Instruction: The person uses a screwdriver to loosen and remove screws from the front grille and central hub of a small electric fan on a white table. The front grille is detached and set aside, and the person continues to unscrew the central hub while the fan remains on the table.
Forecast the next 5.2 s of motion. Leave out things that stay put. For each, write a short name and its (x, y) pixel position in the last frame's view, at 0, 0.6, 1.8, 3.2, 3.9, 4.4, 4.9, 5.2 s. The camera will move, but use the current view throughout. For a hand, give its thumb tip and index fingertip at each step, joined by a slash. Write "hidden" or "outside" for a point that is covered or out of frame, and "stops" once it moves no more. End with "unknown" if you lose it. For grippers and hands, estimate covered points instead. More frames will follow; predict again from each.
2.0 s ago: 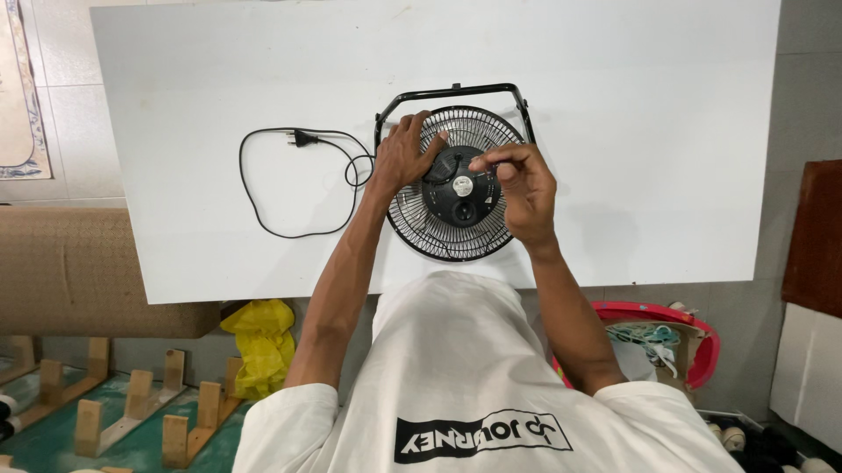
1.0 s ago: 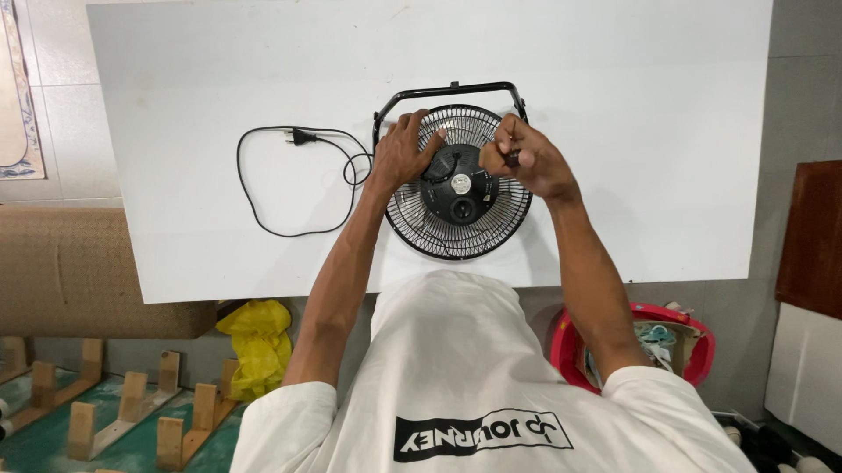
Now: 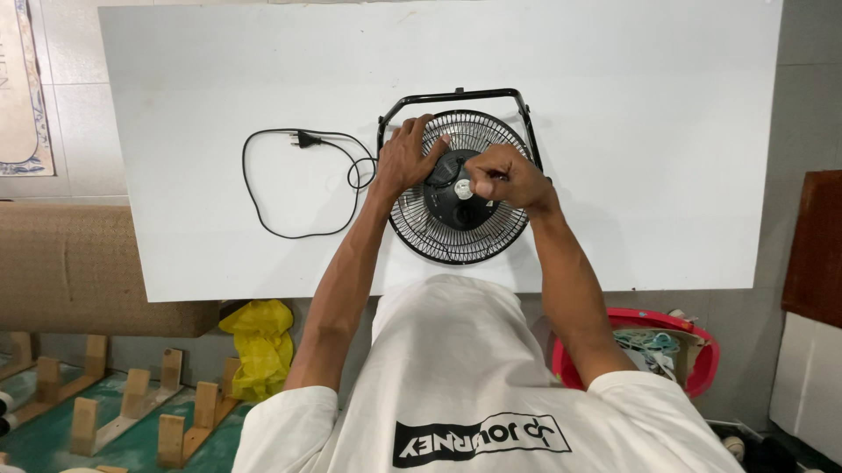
left hand: (448, 137)/(429, 118) (445, 136)/(428, 118) (443, 137)/(439, 120) (478, 185)/(477, 177) (478, 187)/(479, 174) (478, 186)/(477, 177) stops
right hand: (482, 188)/(502, 187) (516, 178)/(500, 175) (511, 172)/(512, 171) (501, 167)/(490, 167) (486, 179)/(497, 184) (496, 149)/(483, 166) (492, 185)/(484, 189) (490, 187)/(511, 193)

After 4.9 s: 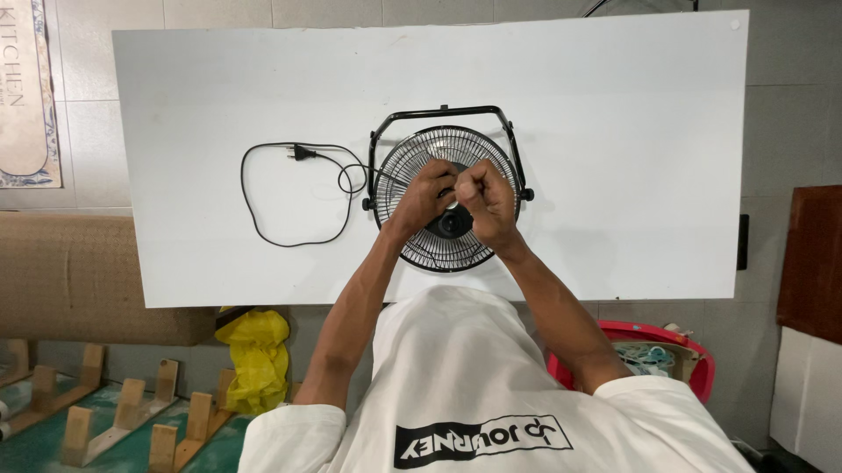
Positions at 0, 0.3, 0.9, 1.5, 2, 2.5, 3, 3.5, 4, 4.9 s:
screwdriver: (471, 187) (473, 185) (476, 180) (473, 176) (477, 164) (475, 170) (470, 166) (471, 165) (484, 175) (473, 172)
left hand: (462, 196)/(461, 184) (461, 199)/(461, 189) (465, 193)/(463, 182) (427, 165)/(428, 145) stops
right hand: (470, 186)/(465, 192) (469, 189)/(491, 196) (475, 181)/(463, 181) (472, 173)/(477, 193) (483, 168)/(491, 171) (484, 163)/(482, 159) (459, 179)/(466, 170) (455, 158)/(468, 160) (477, 170)/(475, 160) (473, 153)/(484, 181)

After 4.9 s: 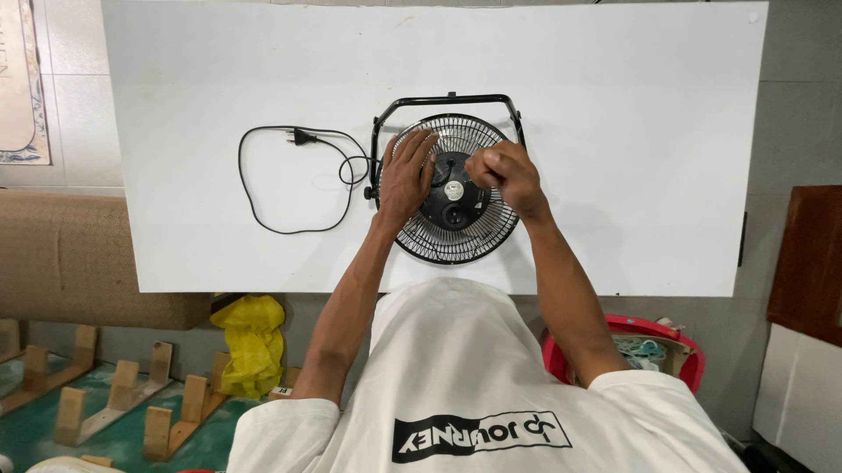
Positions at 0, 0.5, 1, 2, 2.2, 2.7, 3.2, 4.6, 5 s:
screwdriver: (489, 171) (495, 185) (482, 190) (493, 183) (490, 186) (491, 184) (494, 177) (494, 183) (498, 186)
left hand: (434, 157)/(435, 135) (427, 153)/(419, 127) stops
right hand: (492, 152)/(500, 180) (502, 181)/(494, 176) (479, 193)/(481, 188) (502, 177)/(489, 176) (498, 181)/(489, 193) (491, 186)/(516, 190) (497, 174)/(493, 171) (505, 181)/(493, 192) (495, 197)/(508, 194)

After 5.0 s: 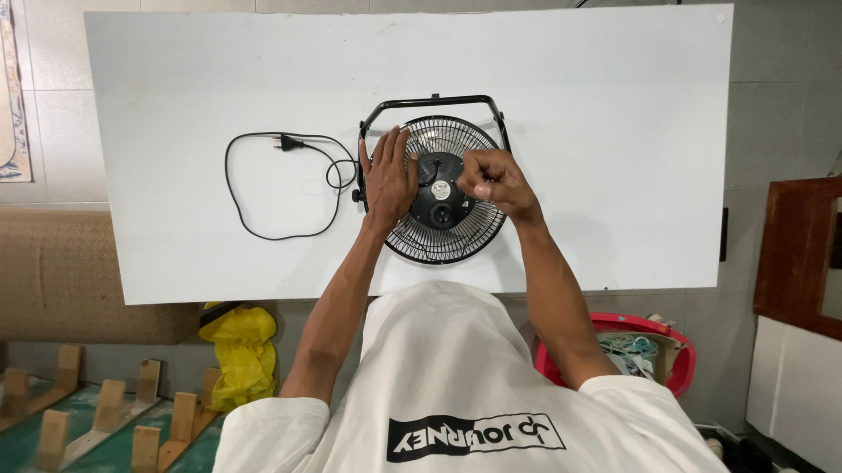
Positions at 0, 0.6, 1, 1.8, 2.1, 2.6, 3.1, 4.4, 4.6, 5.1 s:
left hand: (413, 155)/(404, 131) (411, 155)/(403, 130) (411, 154)/(403, 130) (411, 154)/(403, 130) (412, 153)/(404, 129) (412, 156)/(404, 131) (411, 155)/(403, 131) (410, 158)/(408, 132) (406, 156)/(405, 132) (427, 191)/(412, 135)
right hand: (476, 190)/(489, 188) (490, 173)/(477, 177) (475, 170)/(486, 177) (476, 166)/(477, 162) (478, 178)/(487, 175) (471, 183)/(464, 181) (461, 176)/(487, 190) (500, 174)/(502, 182) (488, 178)/(500, 183) (488, 168)/(512, 176)

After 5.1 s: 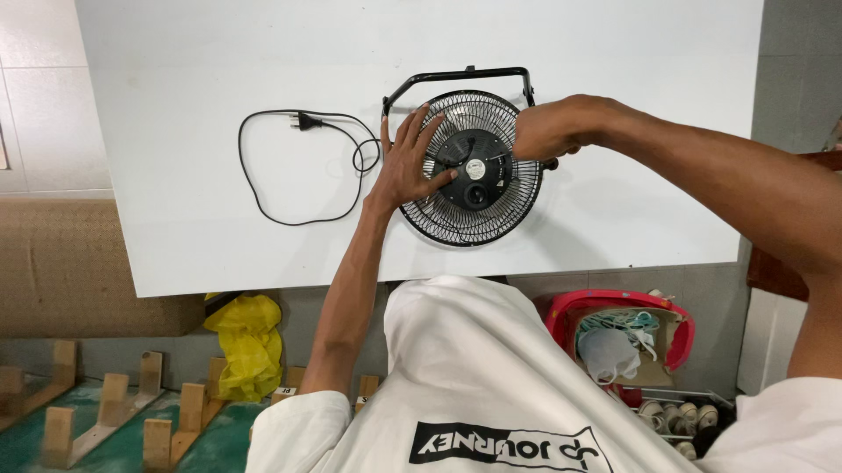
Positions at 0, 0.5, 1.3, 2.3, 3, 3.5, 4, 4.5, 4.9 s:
screwdriver: (510, 154) (504, 159) (503, 158) (518, 135) (508, 133) (503, 134) (500, 131) (517, 124) (508, 136)
left hand: (456, 176)/(439, 117) (451, 174)/(438, 115) (449, 171)/(436, 115) (442, 161)/(436, 116) (442, 155)/(436, 116) (442, 155)/(434, 116) (438, 158)/(433, 116) (437, 160)/(432, 115) (436, 168)/(435, 112)
right hand: (527, 152)/(551, 160) (538, 156)/(547, 161) (538, 163)/(542, 170) (549, 139)/(554, 154) (531, 127)/(543, 140) (535, 122)/(531, 135) (526, 128)/(524, 116) (520, 125)/(550, 131) (521, 139)/(536, 141)

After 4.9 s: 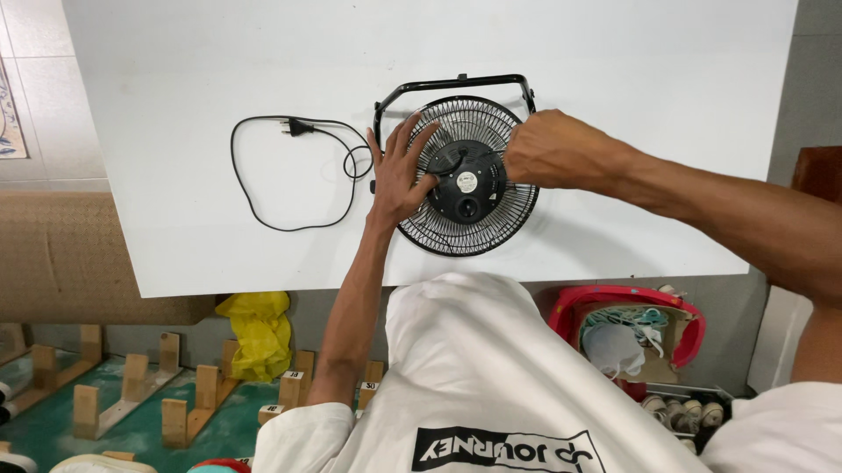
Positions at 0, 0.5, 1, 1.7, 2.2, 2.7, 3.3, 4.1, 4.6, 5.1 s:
left hand: (436, 184)/(435, 125) (490, 155)/(497, 151) (491, 157)/(495, 151) (493, 154)/(498, 147) (493, 156)/(496, 147) (491, 152)/(497, 147) (485, 146)/(495, 129) (483, 139)/(493, 129) stops
right hand: (525, 155)/(540, 159) (509, 153)/(511, 135) (518, 145)/(521, 164) (513, 111)/(519, 127) (515, 145)/(517, 139) (510, 148)/(512, 138) (528, 152)/(529, 144) (523, 145)/(535, 132) (520, 157)/(517, 140) (518, 149)/(521, 135)

